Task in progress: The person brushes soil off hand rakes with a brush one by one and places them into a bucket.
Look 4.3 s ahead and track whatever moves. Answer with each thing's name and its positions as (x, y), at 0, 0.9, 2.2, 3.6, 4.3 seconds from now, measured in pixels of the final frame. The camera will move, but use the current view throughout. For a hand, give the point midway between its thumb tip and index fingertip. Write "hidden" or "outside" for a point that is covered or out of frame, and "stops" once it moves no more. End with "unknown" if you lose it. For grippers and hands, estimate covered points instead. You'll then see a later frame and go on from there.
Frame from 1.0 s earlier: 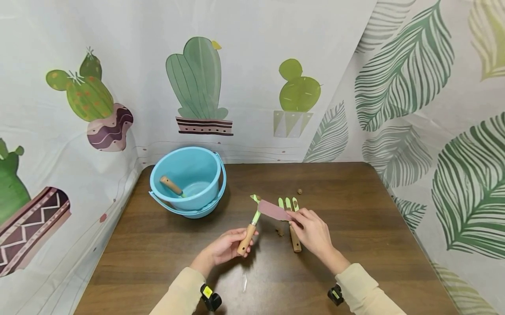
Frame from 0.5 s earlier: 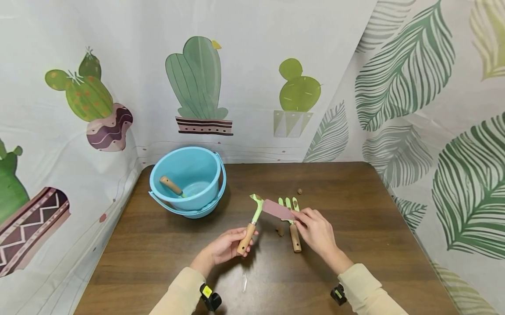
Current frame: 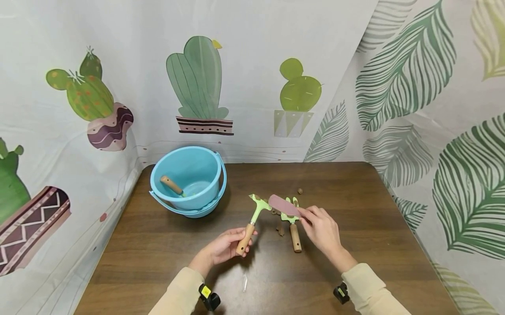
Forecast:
left hand: (253, 235) (252, 236) (249, 237) (246, 234) (244, 229)

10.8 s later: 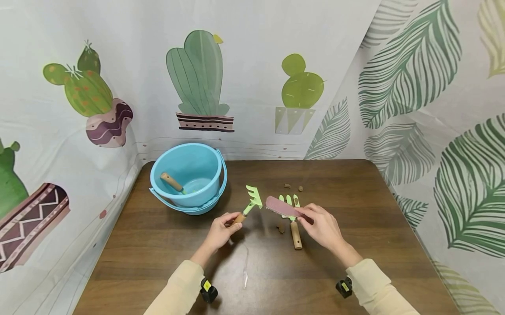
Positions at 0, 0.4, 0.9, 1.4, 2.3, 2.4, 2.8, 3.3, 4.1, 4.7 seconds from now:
pink brush: (286, 209) (285, 209) (282, 208) (286, 208) (293, 208) (293, 208) stops
green hand rake with wooden handle: (245, 213) (246, 216) (248, 217) (248, 217) (243, 208) (243, 207) (242, 204) (240, 197) (230, 180) (218, 169)
left hand: (243, 221) (244, 223) (246, 224) (246, 224) (241, 216) (241, 215) (240, 212) (237, 204) (225, 185) (212, 174)
right hand: (299, 215) (299, 214) (295, 215) (299, 215) (307, 216) stops

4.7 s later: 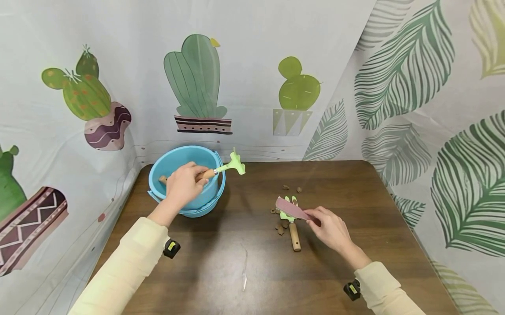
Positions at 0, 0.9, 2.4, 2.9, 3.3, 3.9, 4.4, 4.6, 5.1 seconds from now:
green hand rake with wooden handle: (216, 171) (190, 166) (186, 180) (185, 183) (188, 184) (179, 188) stops
left hand: (210, 176) (183, 170) (181, 183) (180, 187) (183, 187) (180, 182) (182, 171) (191, 171) (213, 179)

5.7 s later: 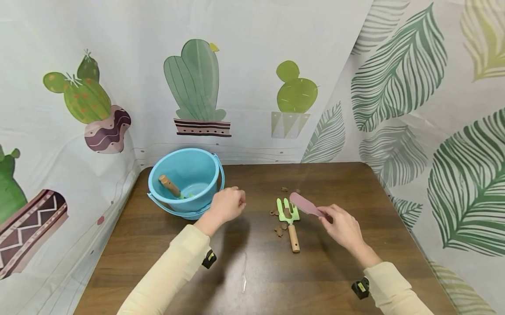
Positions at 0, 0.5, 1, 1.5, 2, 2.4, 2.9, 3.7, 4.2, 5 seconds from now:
green three-pronged hand fork with wooden handle: (291, 225) (291, 225) (291, 225) (291, 225) (291, 224) (290, 224) (289, 223) (284, 221) (282, 220) (281, 217)
left hand: (244, 204) (265, 219) (282, 229) (292, 237) (297, 243) (292, 242) (292, 237) (283, 231) (280, 227) (277, 224)
right hand: (321, 215) (324, 213) (330, 213) (331, 215) stops

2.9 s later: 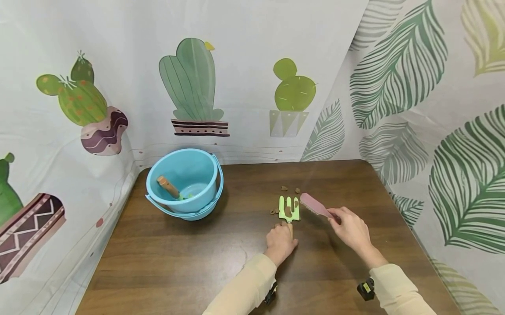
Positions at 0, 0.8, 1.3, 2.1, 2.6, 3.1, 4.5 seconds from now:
pink brush: (317, 207) (317, 209) (316, 209) (316, 208) (316, 208) (314, 209) (289, 209)
green three-pronged hand fork with wooden handle: (289, 222) (284, 221) (282, 220) (281, 217) (275, 215) (264, 214) (253, 214)
left hand: (292, 236) (283, 231) (279, 227) (277, 224) (269, 222) (258, 221) (246, 219)
right hand: (331, 216) (330, 218) (330, 217) (329, 217) (329, 217) (327, 217) (301, 215)

